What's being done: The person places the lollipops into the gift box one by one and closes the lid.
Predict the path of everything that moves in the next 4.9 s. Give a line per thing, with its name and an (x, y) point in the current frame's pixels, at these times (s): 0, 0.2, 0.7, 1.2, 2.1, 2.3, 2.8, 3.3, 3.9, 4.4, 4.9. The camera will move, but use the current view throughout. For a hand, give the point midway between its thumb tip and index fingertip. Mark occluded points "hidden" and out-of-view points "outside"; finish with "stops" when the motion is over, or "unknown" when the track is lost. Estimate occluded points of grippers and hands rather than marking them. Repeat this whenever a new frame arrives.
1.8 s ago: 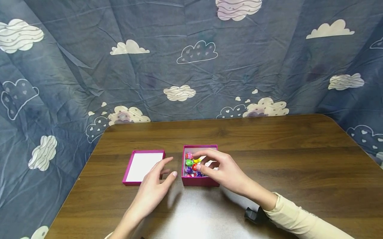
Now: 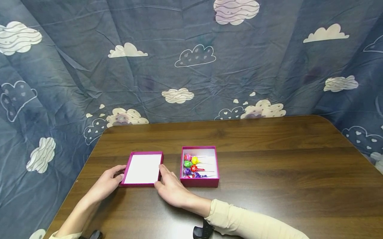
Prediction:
pink gift box lid: (142, 169) (142, 170) (135, 169) (135, 165) (150, 160) (157, 159) (174, 157) (187, 152) (203, 144) (203, 154) (200, 157)
left hand: (133, 170) (132, 171) (124, 168) (123, 166) (134, 162) (139, 160) (157, 155) (171, 150) (185, 147) (187, 150) (187, 154)
right hand: (164, 171) (163, 172) (157, 176) (160, 169) (180, 159) (187, 156) (204, 150) (217, 148) (230, 144) (229, 149) (224, 152)

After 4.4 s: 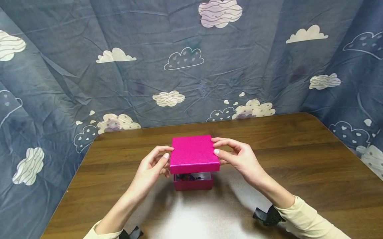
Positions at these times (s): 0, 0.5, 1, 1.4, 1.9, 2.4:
pink gift box lid: (194, 154) (192, 158) (192, 161) (193, 164) stops
left hand: (178, 152) (178, 155) (180, 159) (180, 162) (181, 165) (181, 165)
right hand: (219, 149) (215, 152) (215, 155) (214, 158) stops

